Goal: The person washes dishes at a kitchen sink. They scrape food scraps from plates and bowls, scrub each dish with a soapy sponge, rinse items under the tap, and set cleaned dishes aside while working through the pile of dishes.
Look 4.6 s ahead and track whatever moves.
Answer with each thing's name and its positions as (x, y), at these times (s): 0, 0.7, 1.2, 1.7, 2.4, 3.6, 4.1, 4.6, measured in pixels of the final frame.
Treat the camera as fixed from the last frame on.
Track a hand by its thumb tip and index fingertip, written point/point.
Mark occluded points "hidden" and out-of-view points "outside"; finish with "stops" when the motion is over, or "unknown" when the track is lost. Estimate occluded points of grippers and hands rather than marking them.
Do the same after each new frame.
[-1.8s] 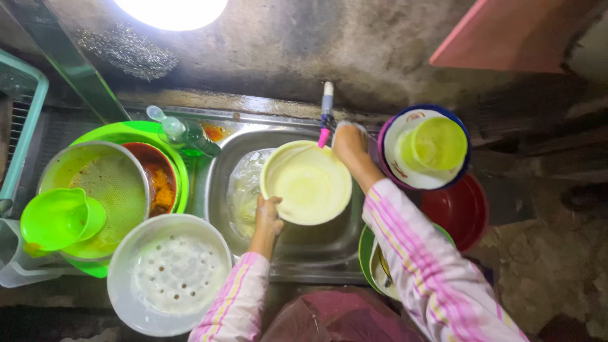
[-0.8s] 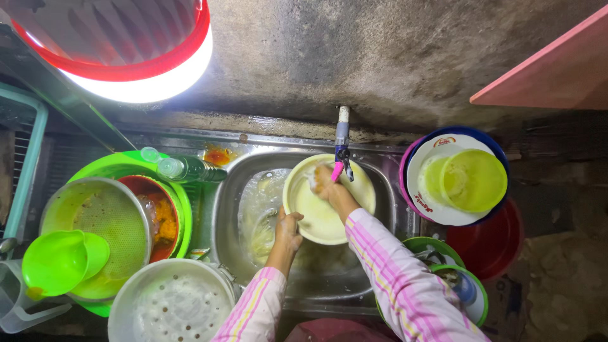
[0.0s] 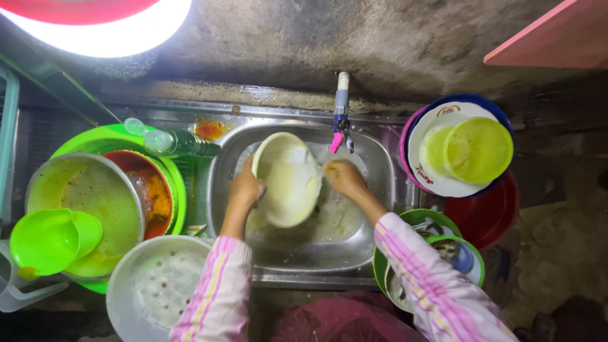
cream plastic bowl: (287, 180) (318, 176) (335, 185) (331, 207) (343, 186) (345, 180) stops
crumpled yellow plastic bag: (253, 201) (253, 201) (256, 193) (260, 185) (263, 171) (208, 107) stops
left hand: (262, 178)/(249, 153) (284, 190)/(280, 179) (270, 215)/(261, 192) (262, 184)/(257, 182) (260, 182)/(258, 174) (294, 215)/(285, 195) (291, 213)/(286, 201) (285, 211)/(284, 208)
right hand: (326, 170)/(324, 167) (346, 163)/(354, 153) (366, 172)/(378, 165) (351, 166)/(352, 149) (311, 206)/(297, 189) (314, 202)/(308, 182) stops

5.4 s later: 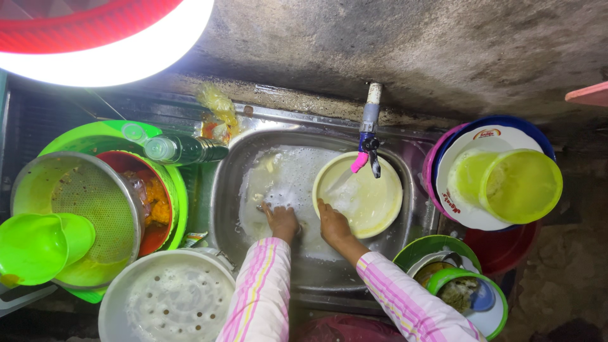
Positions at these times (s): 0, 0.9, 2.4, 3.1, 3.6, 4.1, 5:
cream plastic bowl: (358, 195) (358, 195) (349, 194) (343, 204) stops
stack of dishes on a green plate: (449, 284) (449, 284) (449, 284) (449, 284) (449, 284) (439, 293) (427, 282)
worn greenish sponge: (457, 294) (457, 294) (457, 294) (457, 294) (457, 294) (461, 299) (490, 335)
left hand: (295, 218)/(291, 211) (304, 227)/(291, 199) (318, 222)/(318, 223) (299, 191)/(301, 191) (293, 189)/(284, 182) (409, 285)/(408, 274) (399, 281)/(400, 256)
right hand: (324, 219)/(319, 196) (323, 218)/(319, 196) (315, 205)/(311, 216) (353, 184)/(357, 184) (340, 230)/(325, 220) (454, 309)/(475, 292) outside/(519, 341)

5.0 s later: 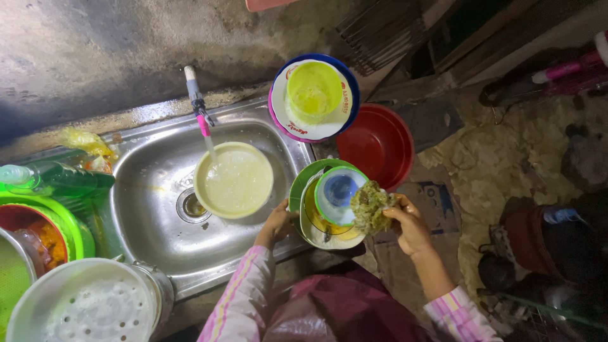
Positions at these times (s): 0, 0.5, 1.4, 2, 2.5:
cream plastic bowl: (234, 180) (234, 180) (234, 180) (249, 182) (259, 203)
stack of dishes on a green plate: (330, 204) (298, 217) (222, 225) (172, 203) (167, 190)
worn greenish sponge: (371, 207) (372, 193) (340, 116) stops
left hand: (302, 212)/(299, 195) (271, 237)/(273, 226) (223, 266)/(202, 249) (195, 236)/(172, 230) (180, 221)/(159, 216)
right hand: (387, 209)/(388, 199) (393, 196)/(388, 187) (329, 143)/(330, 143) (280, 177)/(276, 164) (290, 204)/(288, 202)

